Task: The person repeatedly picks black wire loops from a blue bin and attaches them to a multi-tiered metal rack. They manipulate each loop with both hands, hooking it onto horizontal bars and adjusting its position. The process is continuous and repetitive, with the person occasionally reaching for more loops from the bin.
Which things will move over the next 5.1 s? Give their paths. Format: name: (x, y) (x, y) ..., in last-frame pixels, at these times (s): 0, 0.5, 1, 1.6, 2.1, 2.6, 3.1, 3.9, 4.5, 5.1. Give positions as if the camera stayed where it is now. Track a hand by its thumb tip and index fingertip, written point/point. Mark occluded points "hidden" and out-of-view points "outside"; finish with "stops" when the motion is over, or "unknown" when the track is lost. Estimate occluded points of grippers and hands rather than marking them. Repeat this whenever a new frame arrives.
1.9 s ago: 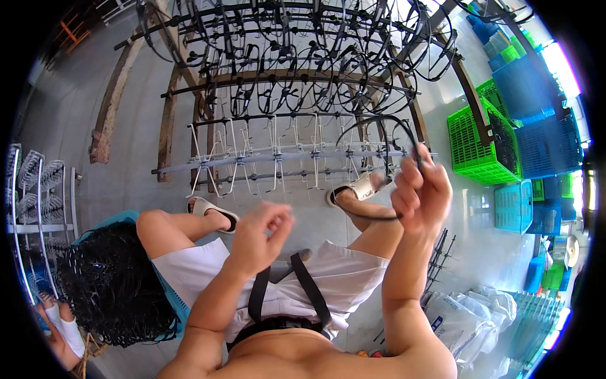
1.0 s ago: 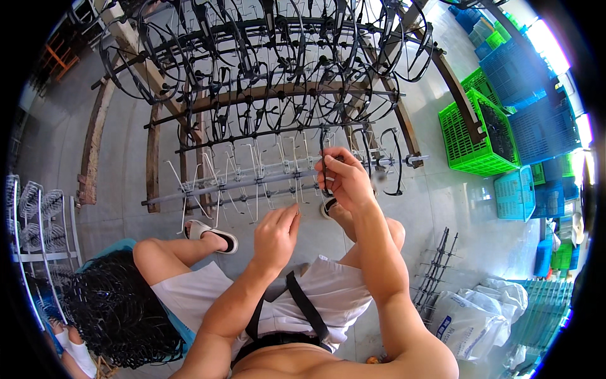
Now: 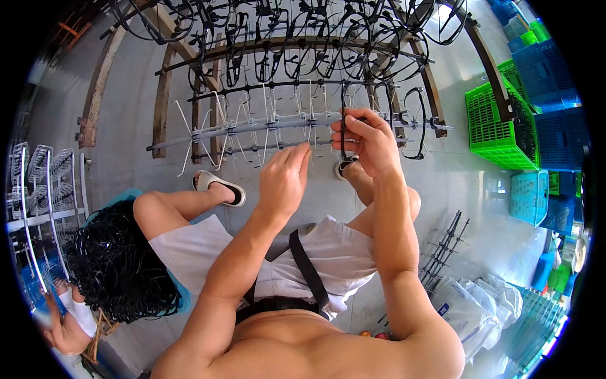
black plastic glasses frame: hidden hidden hidden hidden hidden (103, 283) (145, 247) (301, 107) (290, 118) (296, 116)
black plastic glasses frame: hidden hidden hidden hidden (103, 289) (117, 300) (111, 279) (207, 236) (254, 210) (255, 208)
left hand: (308, 154)/(307, 146) (310, 170)/(310, 164) (146, 266)/(125, 259) (111, 278)/(84, 279) (110, 293)/(104, 290) (126, 305)/(112, 293) (115, 282)/(113, 277) (244, 191)/(237, 171) (272, 171)/(270, 158) (268, 169)/(267, 156)
right hand: (350, 116)/(343, 113) (352, 102)/(349, 91) (204, 231)/(194, 221) (140, 251)/(129, 235) (104, 264)/(85, 251) (109, 275)/(91, 282) (152, 240)/(142, 237) (322, 72)/(312, 70) (295, 110)/(293, 105) (301, 115)/(300, 109)

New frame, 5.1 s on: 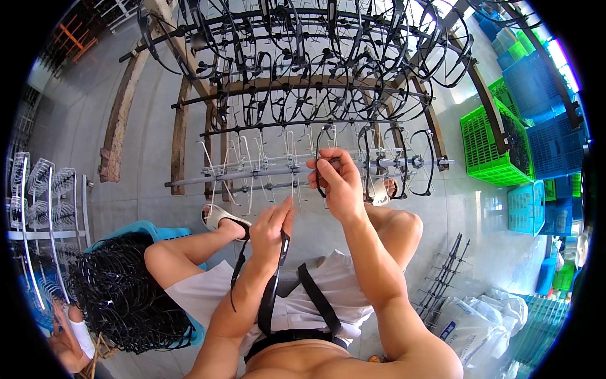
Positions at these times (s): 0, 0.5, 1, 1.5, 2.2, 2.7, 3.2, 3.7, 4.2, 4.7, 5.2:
black plastic glasses frame: (279, 248) (284, 240) (264, 252) (300, 231) (280, 202) (274, 170) (277, 169) (275, 179) (277, 166) (285, 170) (284, 177)
left hand: (291, 211)/(291, 200) (289, 195)/(289, 188) (286, 223)/(281, 201) (246, 260)/(258, 249) (273, 259)/(260, 240) (255, 217)/(253, 210) (253, 216)/(251, 208) (254, 215)/(252, 208) (255, 215)/(252, 207) (249, 206)/(248, 200) (251, 206)/(248, 200)
right hand: (323, 162)/(321, 155) (327, 164)/(326, 163) (314, 177)/(316, 160) (318, 231)/(301, 231) (303, 212)/(277, 184) (276, 158)/(274, 151) (281, 163)/(275, 153) (276, 158)/(269, 155) (283, 157)/(277, 149) (293, 161)/(286, 154) (290, 166)/(284, 159)

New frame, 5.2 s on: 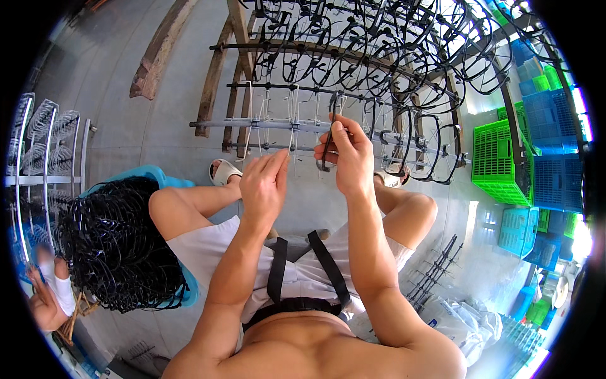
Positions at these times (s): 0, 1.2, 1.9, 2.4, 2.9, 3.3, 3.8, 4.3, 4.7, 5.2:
black plastic glasses frame: (328, 135) hidden hidden hidden (319, 116) stops
bunch of black glasses frames: hidden hidden (131, 313) (175, 248) (187, 263) (198, 232) (206, 230) (213, 212) (216, 194) (213, 194)
black plastic glasses frame: hidden hidden hidden hidden (255, 190) (277, 114) (288, 142) (277, 118) (286, 123) (283, 124)
left hand: (286, 159)/(285, 151) (123, 277)/(92, 278) (137, 321)/(104, 299) (167, 247)/(182, 225) (150, 281)/(165, 278) (171, 284)/(177, 218) (279, 245)/(238, 186) (262, 182)/(225, 160) (253, 169)/(240, 152) (251, 169)/(237, 152)
right hand: (337, 124)/(329, 118) (160, 259)/(151, 246) (144, 326)/(121, 290) (199, 276)/(186, 236) (302, 178)/(289, 185) (289, 83)/(280, 84) (299, 113)/(287, 113) (286, 83)/(279, 87) (292, 107)/(288, 106) (288, 115)/(287, 112)

